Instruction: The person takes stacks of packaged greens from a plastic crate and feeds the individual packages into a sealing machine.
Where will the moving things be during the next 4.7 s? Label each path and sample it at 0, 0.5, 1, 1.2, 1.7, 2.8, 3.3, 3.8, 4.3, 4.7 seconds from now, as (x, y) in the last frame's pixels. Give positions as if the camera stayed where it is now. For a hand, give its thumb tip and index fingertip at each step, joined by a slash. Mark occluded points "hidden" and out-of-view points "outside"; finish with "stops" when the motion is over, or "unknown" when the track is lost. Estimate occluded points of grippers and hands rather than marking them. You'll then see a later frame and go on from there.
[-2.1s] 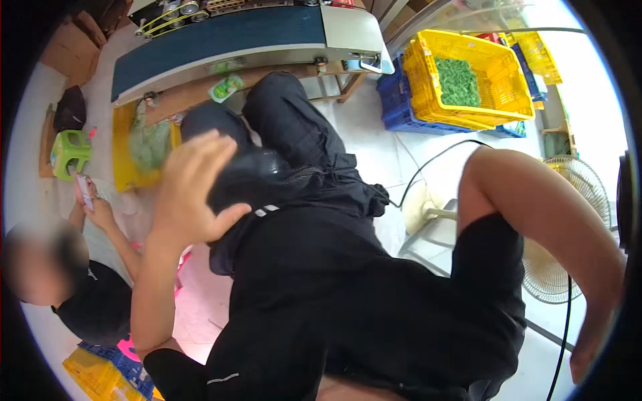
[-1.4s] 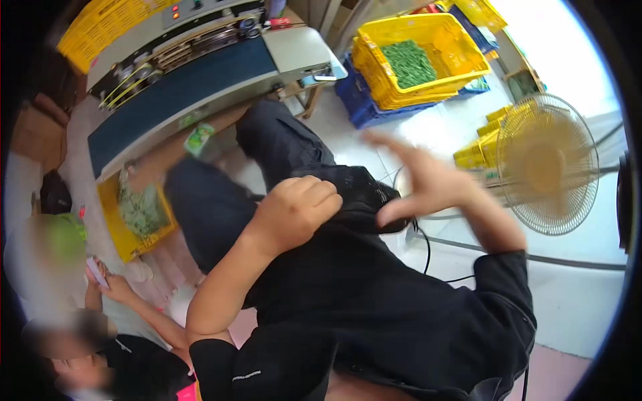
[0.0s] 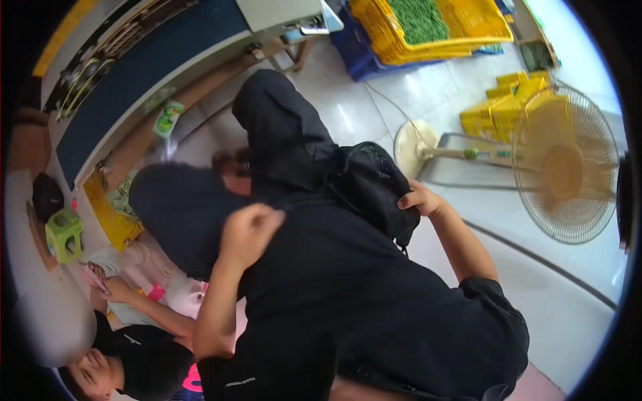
black mesh waist pouch: (376, 190) (338, 169) (334, 173) (330, 171) (359, 192) hidden hidden hidden hidden hidden
left hand: (279, 216)/(274, 220) (309, 182)/(297, 163) (228, 190)/(221, 184) (224, 200)/(217, 192) (230, 292)/(229, 292) (251, 292)/(252, 291) (235, 313)/(239, 312) (225, 276)/(222, 267) (108, 308)/(111, 297) (268, 184)/(271, 188)
right hand: (402, 208)/(374, 181) (309, 148)/(319, 112) (278, 141)/(275, 139) (291, 124)/(284, 126) (367, 141)/(374, 166) (396, 241)/(404, 249) (387, 144)/(394, 180) (267, 189)/(264, 178) (351, 188)/(348, 181) (328, 175)/(326, 164)

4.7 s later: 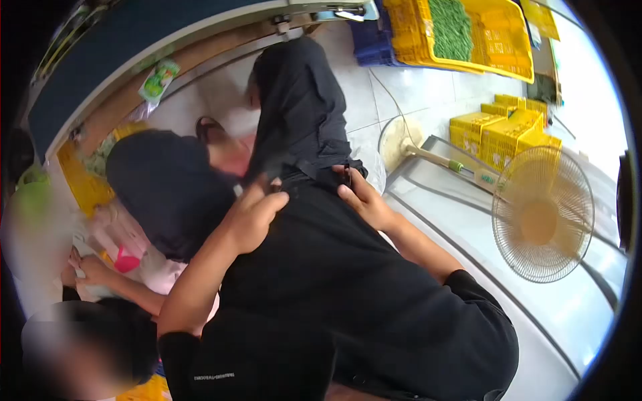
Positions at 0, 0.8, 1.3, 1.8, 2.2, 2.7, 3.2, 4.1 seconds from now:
left hand: (282, 196)/(281, 194) (306, 210)/(293, 197) (310, 210)/(295, 193) (308, 204)/(294, 188) (318, 205)/(298, 192) (233, 253)/(224, 232) (208, 270)/(208, 269) (220, 146)/(213, 134)
right hand: (339, 186)/(336, 170) (322, 210)/(311, 193) (323, 210)/(313, 197) (328, 208)/(316, 200) (320, 202)/(313, 197) (321, 227)/(318, 208) (321, 173)/(321, 149) (422, 58)/(426, 62)

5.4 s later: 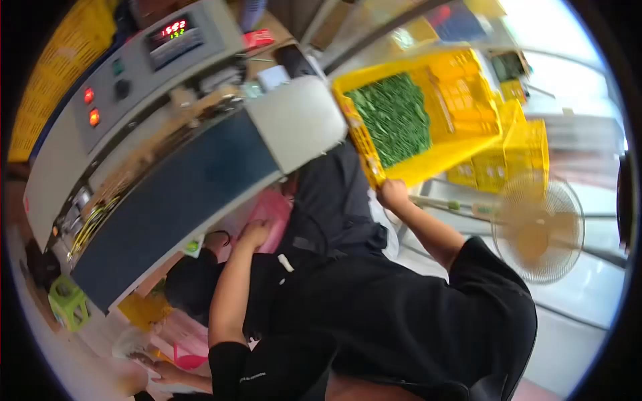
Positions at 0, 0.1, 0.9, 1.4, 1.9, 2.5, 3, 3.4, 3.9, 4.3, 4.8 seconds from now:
stack of green packets: hidden hidden hidden hidden hidden hidden hidden (418, 97) (413, 93) (413, 87) (420, 83)
left hand: (274, 219)/(267, 224) (267, 220)/(261, 218) outside unknown
right hand: (380, 190)/(385, 194) (375, 192)/(386, 192) (559, 246)/(582, 234) (515, 271)/(530, 287) (575, 210)/(600, 212) (416, 112)/(434, 101) (407, 96)/(414, 85) (414, 95)/(418, 90) (411, 96)/(416, 86) (412, 92)/(419, 86) (419, 86)/(424, 82)

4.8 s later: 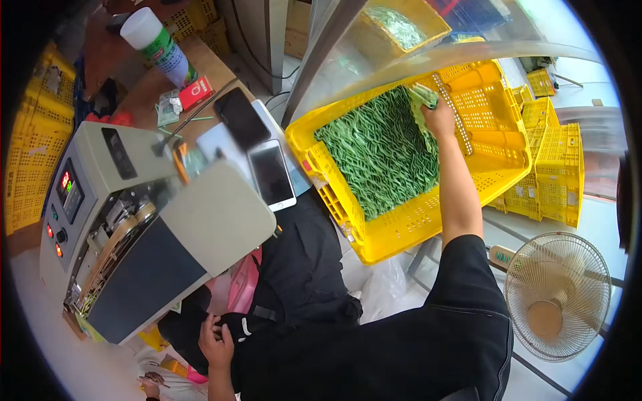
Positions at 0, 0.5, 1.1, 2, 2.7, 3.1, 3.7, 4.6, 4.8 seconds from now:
stack of green packets: (423, 100) (361, 188) (179, 257) (193, 237) (185, 224) (185, 219) (184, 214) (190, 210) (188, 207)
small green packet: hidden hidden hidden hidden hidden hidden hidden (154, 232) (140, 249)
left hand: (223, 326)/(211, 313) (229, 329)/(204, 313) (204, 260)/(138, 234) (193, 258)/(169, 236) (189, 245)/(164, 229) (162, 249)/(160, 239) (158, 234)/(161, 231) (142, 240)/(146, 238) (127, 263)/(125, 261)
right hand: (422, 104)/(429, 97) (366, 210)/(354, 172) (200, 273)/(155, 233) (211, 259)/(187, 208) (195, 247)/(188, 210) (189, 229)/(187, 208) (188, 227)/(186, 202) (194, 217)/(189, 192) (194, 216)/(190, 196)

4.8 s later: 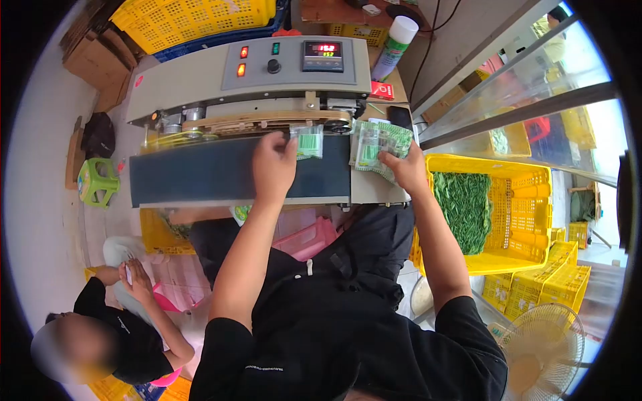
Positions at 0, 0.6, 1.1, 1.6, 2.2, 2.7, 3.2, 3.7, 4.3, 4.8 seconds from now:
stack of green packets: (380, 146) (377, 145) (376, 143) (375, 141) (371, 147) (375, 147) (371, 144) (374, 143) (370, 144) (367, 145)
small green packet: (308, 141) (217, 149) (217, 149) (217, 149) hidden hidden hidden hidden hidden hidden
small green packet: hidden hidden (321, 142) (243, 147) (243, 147) (243, 147) hidden hidden hidden hidden
small green packet: hidden hidden hidden (357, 141) (272, 144) (272, 144) (272, 144) hidden hidden hidden
small green packet: hidden hidden hidden hidden hidden (343, 139) (276, 142) (276, 142) (276, 142) hidden
small green packet: hidden hidden hidden hidden hidden hidden hidden (327, 142) (236, 147) (236, 147)
small green packet: hidden hidden hidden hidden hidden hidden hidden hidden (339, 141) (269, 145)
left hand: (290, 140)/(283, 138) (341, 143)/(337, 143) (305, 141)/(300, 144) (346, 139)/(342, 143) (335, 147)/(331, 145) (334, 138)/(330, 143) (343, 150)/(335, 146) (314, 140)/(308, 143) (331, 140)/(326, 142) (345, 143)/(338, 142)
right hand: (382, 154)/(387, 142) (375, 152)/(380, 139) (373, 149)/(378, 136) (372, 148)/(380, 135) (368, 156)/(371, 138) (374, 153)/(377, 140) (371, 147)/(377, 133) (371, 147)/(376, 134) (369, 148)/(374, 134) (365, 147)/(370, 135)

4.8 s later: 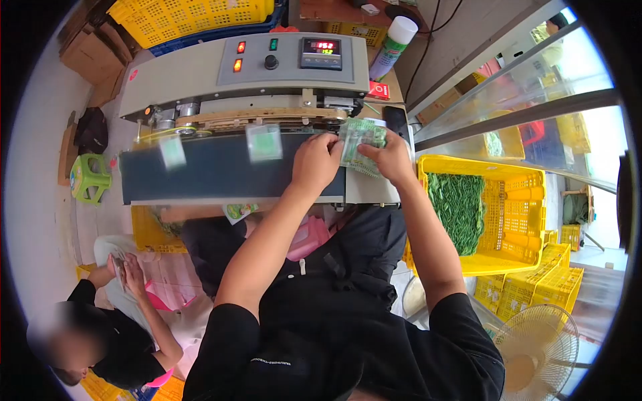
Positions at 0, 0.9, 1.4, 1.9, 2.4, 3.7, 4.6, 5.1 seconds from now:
small green packet: hidden (334, 139) (263, 142) (263, 142) (263, 142) hidden hidden hidden
small green packet: hidden hidden hidden (302, 139) (223, 143) hidden hidden hidden
small green packet: hidden hidden hidden hidden (333, 140) (160, 151) hidden hidden
small green packet: hidden hidden hidden hidden hidden (358, 152) (285, 137) (285, 137)
left hand: (341, 142)/(334, 141) (324, 136)/(320, 139) (339, 142)/(333, 141) (291, 138)/(283, 138) (319, 136)/(315, 138) (353, 151)/(347, 151) (202, 201)/(198, 190) (246, 230)/(243, 218)
right hand: (361, 147)/(366, 134) (359, 143)/(367, 130) (354, 141)/(362, 131) (360, 144)/(367, 123) (359, 142)/(366, 123) (355, 137)/(361, 124) (472, 203)/(480, 201) (478, 208)/(481, 208)

